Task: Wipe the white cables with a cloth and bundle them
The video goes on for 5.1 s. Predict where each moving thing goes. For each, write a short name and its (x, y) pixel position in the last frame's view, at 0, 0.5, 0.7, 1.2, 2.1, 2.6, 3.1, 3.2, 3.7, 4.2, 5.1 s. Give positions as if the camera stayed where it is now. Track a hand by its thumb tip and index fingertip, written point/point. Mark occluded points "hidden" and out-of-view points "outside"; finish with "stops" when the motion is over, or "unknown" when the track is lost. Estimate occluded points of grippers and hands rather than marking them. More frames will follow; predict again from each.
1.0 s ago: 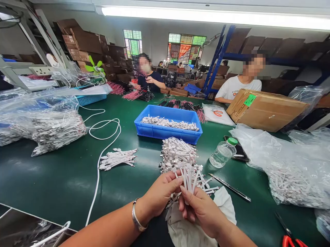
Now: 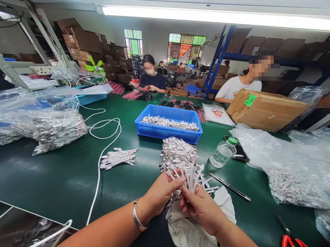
bunch of short white cables: (187, 181) (181, 186) (182, 185) (183, 184) (181, 197) (191, 199) (190, 199) (190, 192) (194, 193) (195, 212) (199, 188)
left hand: (186, 178)/(191, 182) (188, 180)/(187, 185) (185, 178)/(189, 180) (185, 176)/(189, 178) (182, 171)/(195, 195) (195, 209)/(201, 218) (197, 207)/(199, 218) (196, 203)/(196, 212) (200, 208)/(201, 211) (186, 211)/(190, 198) (198, 201)/(199, 213)
right hand: (182, 185)/(181, 202) (176, 195)/(179, 213) (179, 190)/(180, 209) (180, 189)/(181, 205) (191, 188)/(182, 177) (193, 183)/(183, 171) (194, 178)/(186, 165) (198, 176)/(201, 159) (188, 182)/(177, 183) (183, 199)/(176, 188) (193, 179)/(178, 181)

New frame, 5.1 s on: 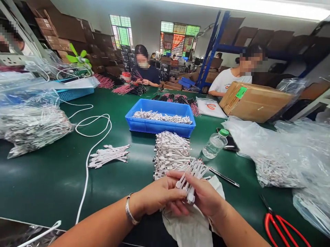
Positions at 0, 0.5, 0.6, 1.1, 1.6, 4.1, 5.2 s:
bunch of short white cables: (191, 180) (188, 181) (186, 185) (188, 185) (191, 183) hidden hidden
bundle of short white cables: (109, 156) (109, 156) (109, 156) (109, 156) (109, 156) (122, 148) (114, 160)
left hand: (189, 193)/(191, 204) (190, 202)/(189, 208) (190, 206)/(188, 211) (189, 206)/(185, 211) (187, 200)/(192, 189) (125, 150)/(124, 146) (122, 156)/(121, 158)
right hand: (184, 172)/(170, 175) (181, 176)/(168, 176) (180, 178)/(166, 178) (182, 180)/(168, 178) (185, 176)/(168, 177) (168, 198)/(165, 192) (128, 156)/(132, 151)

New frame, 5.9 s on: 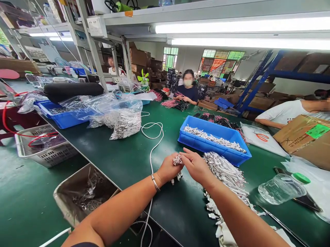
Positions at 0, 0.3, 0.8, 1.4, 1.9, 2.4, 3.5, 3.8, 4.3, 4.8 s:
bundle of short white cables: (177, 165) (175, 155) (168, 138) (162, 145) (157, 141) (155, 140) (130, 109) (130, 116) (125, 117) (134, 108)
left hand: (185, 164)/(183, 163) (177, 146)/(176, 148) (167, 127)/(168, 135) (162, 135)/(164, 136) (155, 130)/(158, 138) unknown
right hand: (182, 156)/(180, 155) (188, 155)/(180, 152) (174, 149)/(169, 151) (167, 141)/(168, 142) (168, 136)/(161, 141) (166, 135)/(160, 136) (160, 146)/(158, 154) (147, 133)/(147, 126) (132, 124)/(133, 120) (135, 121)/(138, 118)

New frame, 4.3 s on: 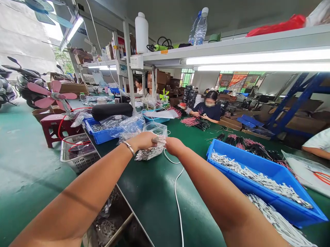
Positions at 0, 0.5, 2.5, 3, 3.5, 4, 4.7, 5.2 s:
bundle of short white cables: (158, 141) (164, 130) hidden hidden hidden hidden hidden hidden
clear plastic bag of white cables: (153, 143) (156, 142) (155, 135) stops
left hand: (157, 145)/(155, 145) (167, 132)/(166, 131) (255, 182)/(253, 190) (233, 242)/(222, 239) (207, 193)/(198, 194) outside outside outside
right hand: (161, 147)/(162, 142) (165, 144)/(166, 140) outside outside outside unknown

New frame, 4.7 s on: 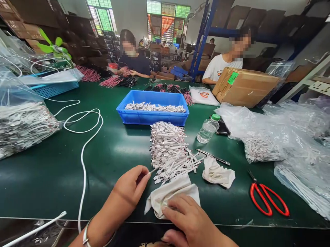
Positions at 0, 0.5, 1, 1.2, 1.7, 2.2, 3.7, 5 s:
white wiping cloth: (218, 173) (219, 170) (204, 222) (189, 218) (208, 166) (257, 158) (218, 118) (186, 203)
off-white cloth: (171, 196) (180, 200) stops
left hand: (152, 176)/(151, 180) (167, 191)/(170, 196) (202, 229)/(199, 195) (193, 207)/(183, 207) (188, 189)/(185, 186) (154, 192)/(156, 196) (162, 211)/(169, 202) (167, 208)/(172, 205)
right hand: (168, 232)/(164, 210) (214, 177)/(214, 177) unknown

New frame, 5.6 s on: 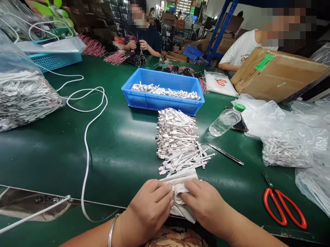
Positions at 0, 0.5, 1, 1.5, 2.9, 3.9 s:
white wiping cloth: (180, 193) (187, 196) (200, 192) (253, 217) (192, 196) (198, 181)
left hand: (171, 201)/(178, 198) (169, 199)/(176, 200) (170, 198)/(177, 198) (172, 190)/(176, 194) (170, 199)/(177, 197) (170, 196)/(178, 194)
right hand: (191, 201)/(187, 203) (189, 197)/(189, 202) (202, 200)/(196, 198) (250, 204)/(240, 195) (189, 204)/(180, 200) (205, 186)/(200, 186)

